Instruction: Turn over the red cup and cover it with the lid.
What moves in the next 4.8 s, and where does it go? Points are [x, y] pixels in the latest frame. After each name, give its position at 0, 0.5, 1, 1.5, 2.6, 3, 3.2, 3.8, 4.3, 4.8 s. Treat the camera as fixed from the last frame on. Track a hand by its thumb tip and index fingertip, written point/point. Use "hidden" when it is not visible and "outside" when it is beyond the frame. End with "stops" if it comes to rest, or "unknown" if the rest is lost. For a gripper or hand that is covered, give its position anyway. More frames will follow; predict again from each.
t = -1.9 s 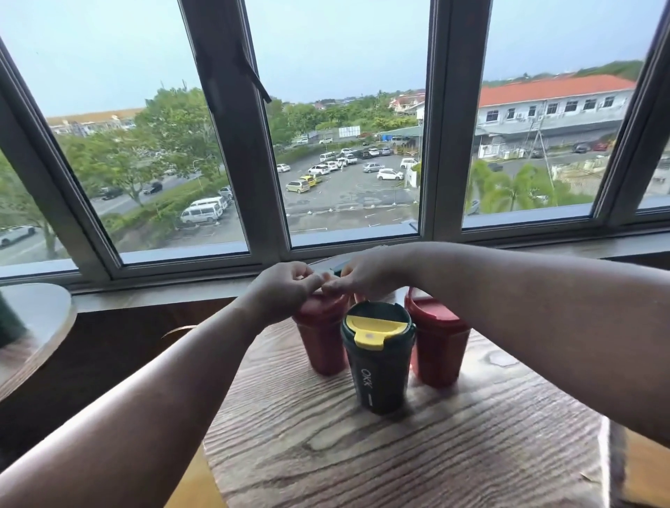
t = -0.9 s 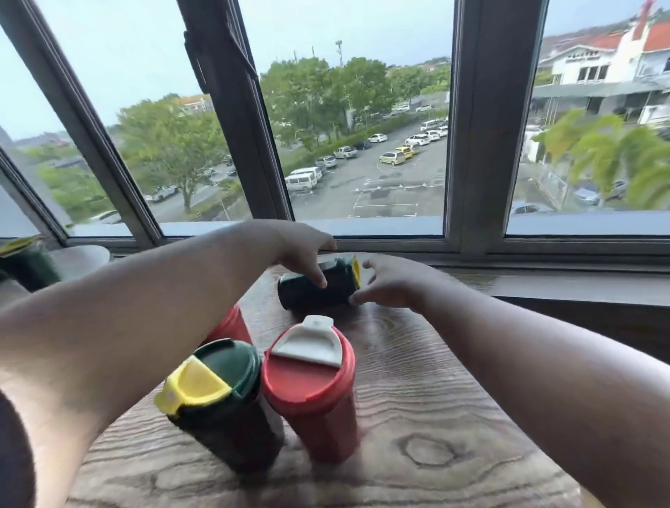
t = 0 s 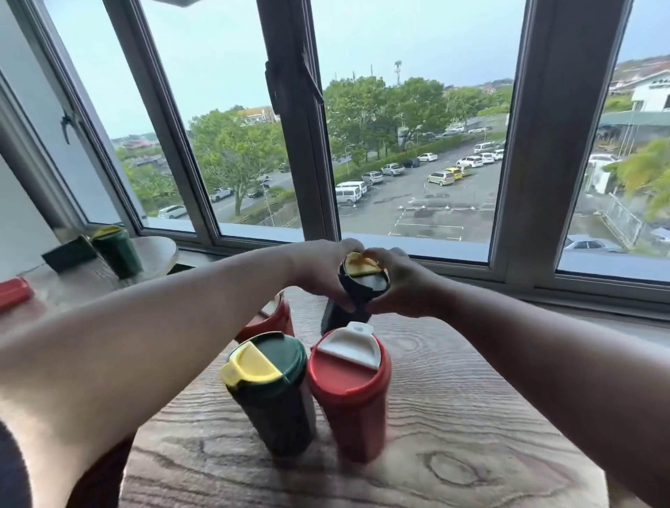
dark green cup with yellow flap lid: [354, 293] [331, 306] [329, 308] [326, 306] [363, 302] stops
red cup with white flap lid: [268, 319] [268, 319] [268, 319] [268, 314] [308, 315] [311, 309] stops
dark green cup with yellow flap lid: [273, 394] [273, 394] [273, 394] [273, 394] [273, 394] [273, 394] [273, 394] [291, 393] [336, 383] [332, 384]
red cup with white flap lid: [353, 393] [353, 393] [353, 393] [353, 393] [353, 393] [353, 393] [353, 393] [362, 390] [401, 364] [398, 365]
left hand: [352, 309]/[362, 252] [335, 327]/[336, 272] [268, 330]/[288, 286] [295, 321]/[297, 284] [338, 310]/[340, 277] [327, 294]/[322, 263] [306, 326]/[290, 312] [309, 410]/[313, 319] [362, 390]/[348, 320] [367, 392]/[349, 303]
right hand: [368, 308]/[360, 254] [347, 326]/[334, 272] [354, 321]/[348, 275] [356, 324]/[345, 290] [377, 341]/[383, 289] [390, 330]/[392, 278] [384, 301]/[386, 270] [362, 418]/[344, 318] [404, 379]/[389, 298] [408, 388]/[383, 298]

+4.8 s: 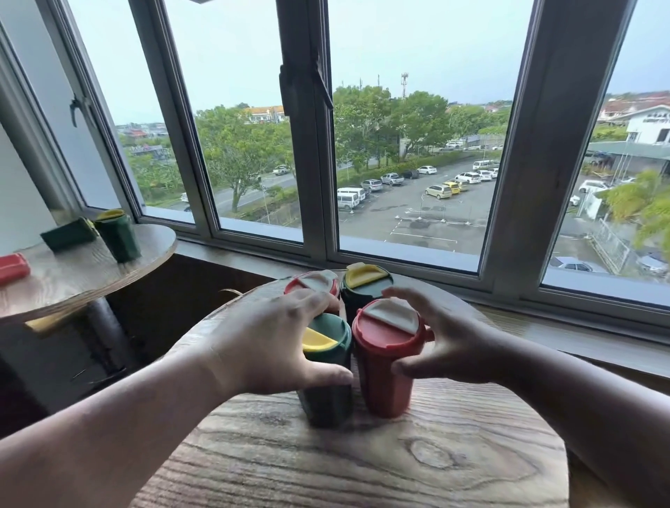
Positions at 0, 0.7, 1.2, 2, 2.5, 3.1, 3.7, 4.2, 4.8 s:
red cup with white flap lid: [313, 286] [313, 286] [313, 286] [313, 286] [313, 286] [313, 286] [313, 286] [297, 298] [310, 297]
left hand: [359, 374]/[347, 294] [348, 374]/[337, 300] [345, 378]/[338, 299] [343, 387]/[339, 301] [342, 379]/[337, 301] [346, 378]/[336, 296] [319, 287]/[321, 258] [328, 291]/[330, 270] [327, 284]/[311, 281]
right hand: [396, 374]/[378, 293] [402, 379]/[378, 291] [385, 378]/[382, 290] [375, 368]/[389, 291] [377, 370]/[387, 293] [378, 377]/[384, 298] [376, 269]/[376, 248] [364, 285]/[343, 269] [365, 277]/[363, 262]

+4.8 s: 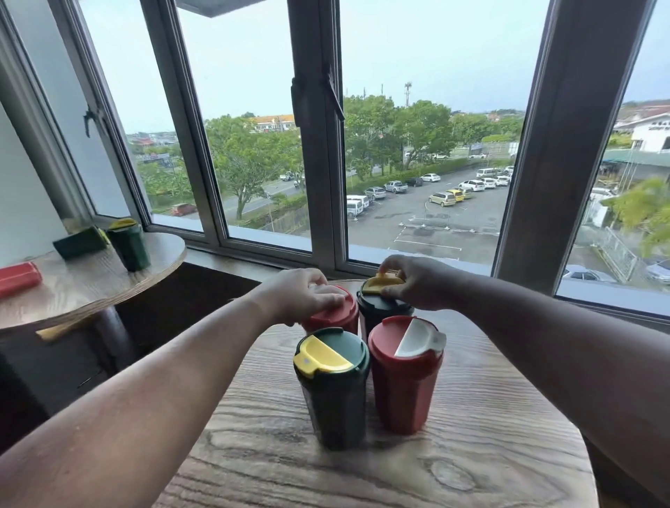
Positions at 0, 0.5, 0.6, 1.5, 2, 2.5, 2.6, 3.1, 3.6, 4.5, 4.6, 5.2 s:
red cup with white flap lid: [331, 312] [331, 312] [331, 312] [329, 314] [328, 313] [339, 305] [339, 305] [339, 305] [324, 314] [319, 328] stops
left hand: [342, 296]/[326, 293] [338, 295]/[321, 298] [338, 296]/[329, 298] [335, 295]/[330, 299] [334, 292]/[326, 290] [341, 411]/[361, 333] [339, 412]/[360, 326] [348, 410]/[357, 311] [319, 296]/[321, 297] [312, 354]/[333, 297] [311, 352]/[334, 299] [311, 348]/[333, 296]
right hand: [381, 290]/[378, 274] [378, 291]/[382, 275] [376, 292]/[382, 277] [374, 292]/[383, 277] [374, 293]/[385, 278] [376, 289]/[385, 285] [377, 289]/[386, 288] [379, 288]/[385, 288] [394, 293]/[394, 292] [393, 390]/[403, 325] [394, 384]/[403, 334] [402, 388]/[409, 329]

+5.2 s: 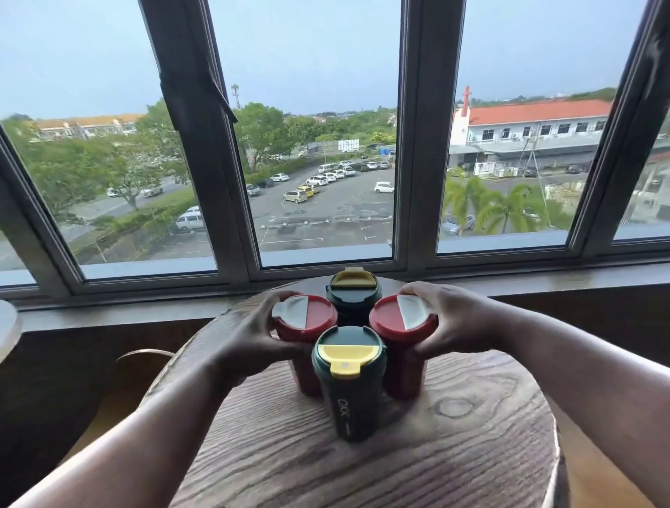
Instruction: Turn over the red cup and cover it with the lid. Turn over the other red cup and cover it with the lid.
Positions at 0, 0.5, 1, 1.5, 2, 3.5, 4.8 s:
red cup with white flap lid: [403, 345] [404, 345] [403, 348] [406, 365] [406, 365] hidden hidden
left hand: [310, 357]/[302, 302] [309, 359]/[302, 302] [309, 359]/[303, 301] [289, 310]/[286, 281] [151, 356]/[142, 374] outside outside
right hand: [413, 354]/[395, 305] [411, 356]/[397, 303] [402, 359]/[400, 291] [400, 303]/[400, 270] [230, 300]/[235, 300] outside outside

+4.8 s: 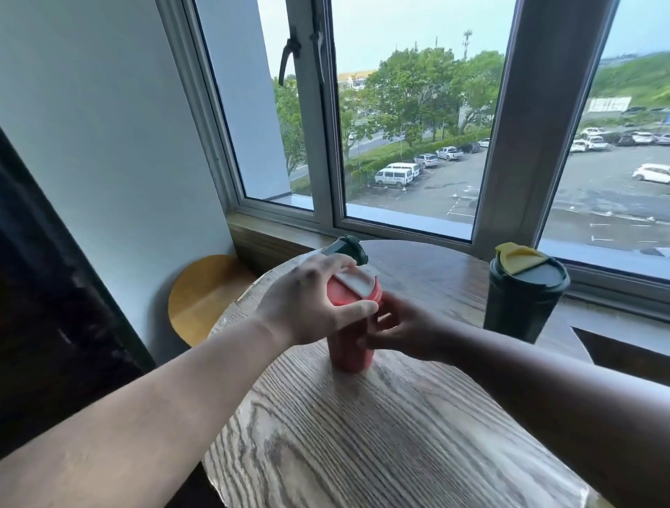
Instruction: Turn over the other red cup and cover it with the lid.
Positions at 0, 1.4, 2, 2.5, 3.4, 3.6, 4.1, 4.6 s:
dark green cup with yellow flap lid: [522, 296] [522, 296] [522, 296] [522, 296] [434, 302] [411, 307] stops
left hand: [373, 305]/[357, 264] [361, 316]/[360, 266] [371, 308]/[359, 258] [531, 300]/[518, 238] [453, 302]/[437, 233] [426, 305]/[414, 243] [422, 314]/[413, 250] [334, 229]/[327, 232]
right hand: [360, 344]/[354, 307] [345, 337]/[352, 288] [377, 318]/[381, 274] [535, 257]/[537, 227] [444, 334]/[428, 291] [418, 334]/[412, 296] [416, 339]/[412, 291] [410, 296]/[407, 287]

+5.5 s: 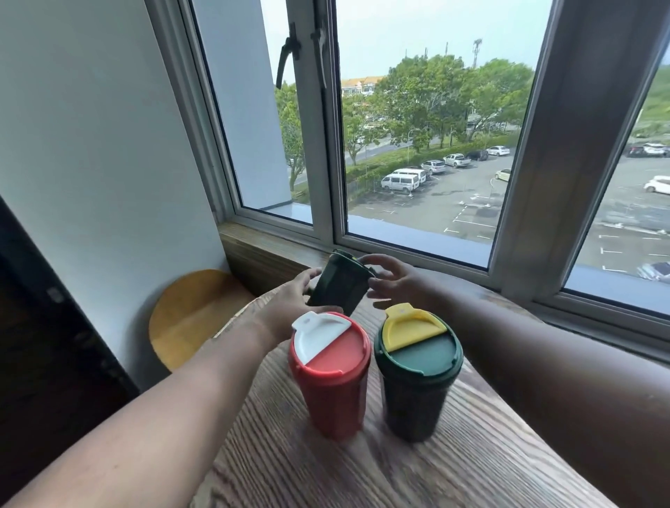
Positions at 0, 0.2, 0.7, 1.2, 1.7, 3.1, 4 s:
dark green cup with yellow flap lid: [340, 284] [347, 286] [358, 297] [354, 303] [354, 303] [365, 309] [365, 309]
left hand: [343, 318]/[325, 276] [336, 324]/[330, 280] [329, 331]/[336, 300] [324, 329]/[333, 301] [323, 269]/[338, 289] [356, 413]/[336, 311] [362, 420]/[339, 318]
right hand: [370, 286]/[358, 266] [369, 287]/[363, 267] [385, 306]/[374, 272] [392, 298]/[380, 283] [374, 291]/[369, 295] [416, 398]/[406, 293] [454, 406]/[420, 320]

